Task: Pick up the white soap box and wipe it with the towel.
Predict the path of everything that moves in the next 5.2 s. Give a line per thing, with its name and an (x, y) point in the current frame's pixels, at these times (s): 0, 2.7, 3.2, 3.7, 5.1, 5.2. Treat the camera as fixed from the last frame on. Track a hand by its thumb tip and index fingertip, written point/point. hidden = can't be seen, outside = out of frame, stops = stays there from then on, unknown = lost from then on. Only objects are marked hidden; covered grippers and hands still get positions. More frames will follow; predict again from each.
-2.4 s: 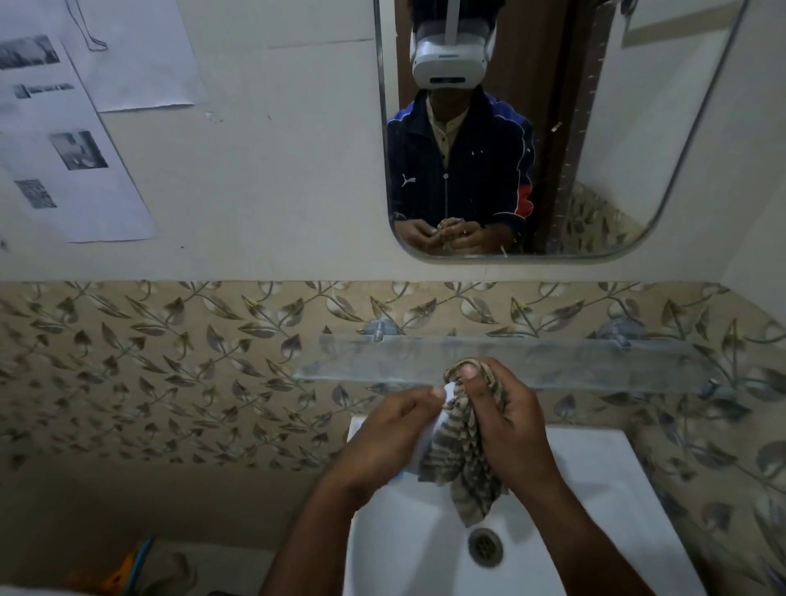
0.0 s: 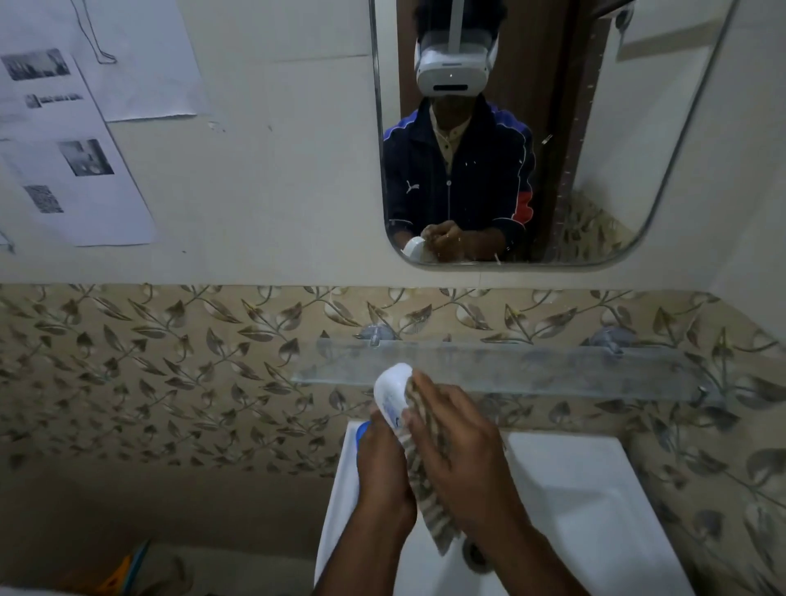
white soap box lid: (395, 399) hidden hidden (378, 458) (435, 445) (436, 445)
checked towel: (429, 473) (436, 528) (449, 547) (461, 566) (430, 525) (431, 527)
right hand: (416, 409)/(415, 371) (419, 455)/(405, 446) unknown

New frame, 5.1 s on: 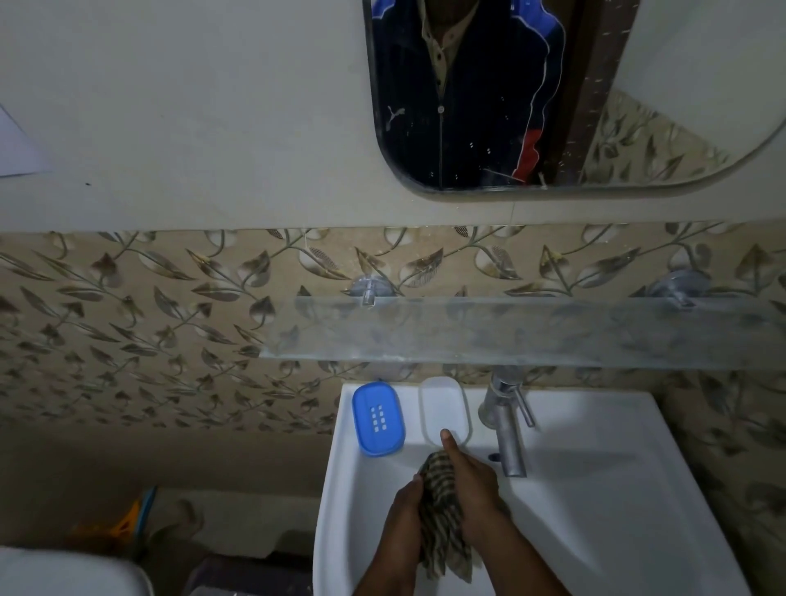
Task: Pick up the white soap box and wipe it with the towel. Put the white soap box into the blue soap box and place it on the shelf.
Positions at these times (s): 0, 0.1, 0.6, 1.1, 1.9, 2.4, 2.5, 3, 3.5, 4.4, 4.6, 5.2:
blue soap box base: (378, 419) (378, 419) (378, 419) (378, 419) (378, 419) (378, 419) (378, 419) (378, 419) (378, 419) (357, 448) (365, 445) (349, 462)
checked towel: (443, 514) (444, 514) (446, 517) (450, 539) (607, 421) (598, 415) (598, 416) (617, 423) (634, 423) stops
left hand: (423, 478)/(443, 486) (425, 477)/(445, 486) (439, 486)/(443, 486) (462, 526)/(442, 521) (460, 486)/(468, 483) (450, 467)/(458, 465) (449, 453)/(457, 451) (437, 421)/(443, 419) (355, 422)/(373, 421) (322, 414)/(359, 409) (324, 410)/(362, 403) (309, 430)/(354, 422)
right hand: (434, 433)/(435, 461) (437, 433)/(439, 462) (436, 445)/(435, 463) (446, 492)/(442, 487) (621, 411)/(621, 410) (619, 422)/(618, 410) (608, 417)/(624, 406) (587, 427)/(626, 411) (403, 456)/(395, 466) (378, 460)/(371, 477) (477, 439)/(442, 461) (457, 418)/(440, 434)

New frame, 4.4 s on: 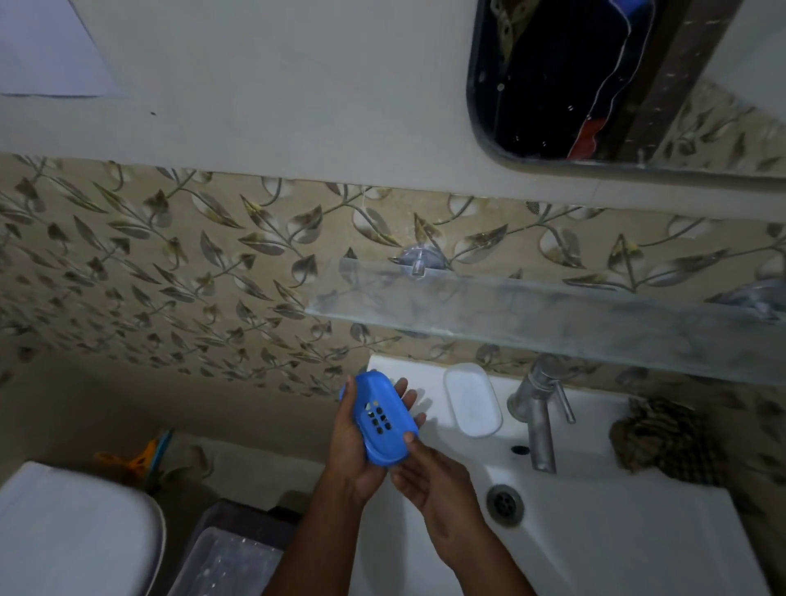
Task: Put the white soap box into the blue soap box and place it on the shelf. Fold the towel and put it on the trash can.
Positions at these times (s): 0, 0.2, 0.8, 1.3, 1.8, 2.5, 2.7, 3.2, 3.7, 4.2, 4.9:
white soap box lid: (473, 399) (473, 399) (465, 400) (446, 431) (621, 322) (661, 352) (661, 348) (596, 319) (584, 293) (576, 297) (580, 298)
blue soap box base: (381, 419) (389, 418) (372, 432) (369, 438) (490, 320) (555, 331) (567, 359) (566, 365) (564, 327) (561, 330) (580, 332)
left hand: (356, 379)/(389, 381) (357, 376)/(393, 375) (340, 394)/(383, 393) (309, 400)/(386, 388) (458, 241)/(537, 212) (701, 245)/(598, 229) (707, 267)/(584, 241) (555, 291)/(522, 275) (534, 274)/(525, 264) (528, 278)/(518, 267) (471, 308)/(495, 342)
right hand: (407, 434)/(396, 449) (507, 428)/(466, 445) (489, 404)/(466, 418) (459, 519)/(454, 384) (619, 419)/(671, 255) (675, 497)/(705, 276) outside (656, 361)/(690, 317) (640, 298)/(648, 290) (629, 302)/(641, 297) (741, 384)/(683, 415)

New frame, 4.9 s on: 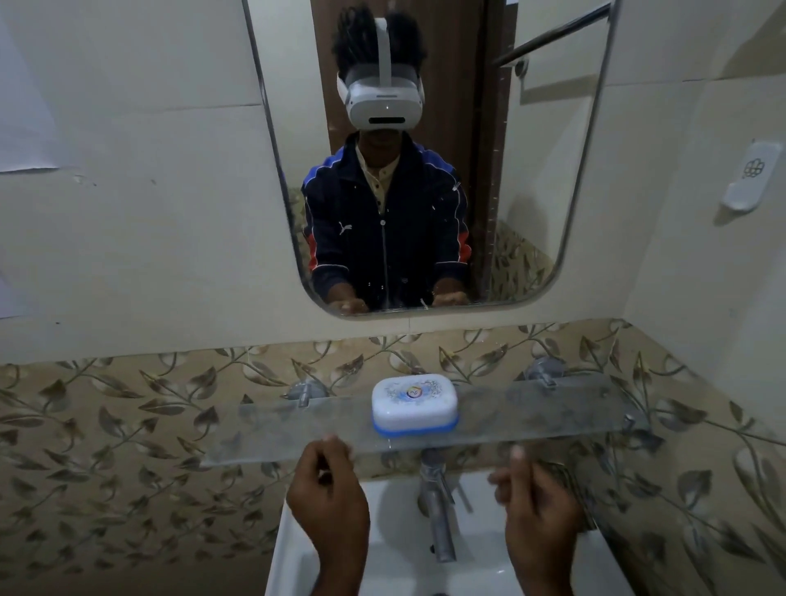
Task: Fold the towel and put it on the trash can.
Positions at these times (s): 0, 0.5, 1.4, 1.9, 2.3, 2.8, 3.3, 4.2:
checked towel: (567, 492) (547, 496) (514, 590) (411, 588) (308, 556) (256, 544) (237, 541) outside
left hand: (329, 431)/(352, 454) (532, 505)/(535, 504) outside/(504, 543) (378, 542)/(380, 577) (242, 527)/(294, 495) (115, 588)/(134, 574) (72, 577)/(114, 559) outside
right hand: (515, 443)/(492, 476) (549, 516)/(536, 511) (542, 540)/(524, 545) (416, 540)/(407, 529) (430, 482)/(333, 520) (302, 505)/(329, 425) (274, 528)/(283, 514) outside

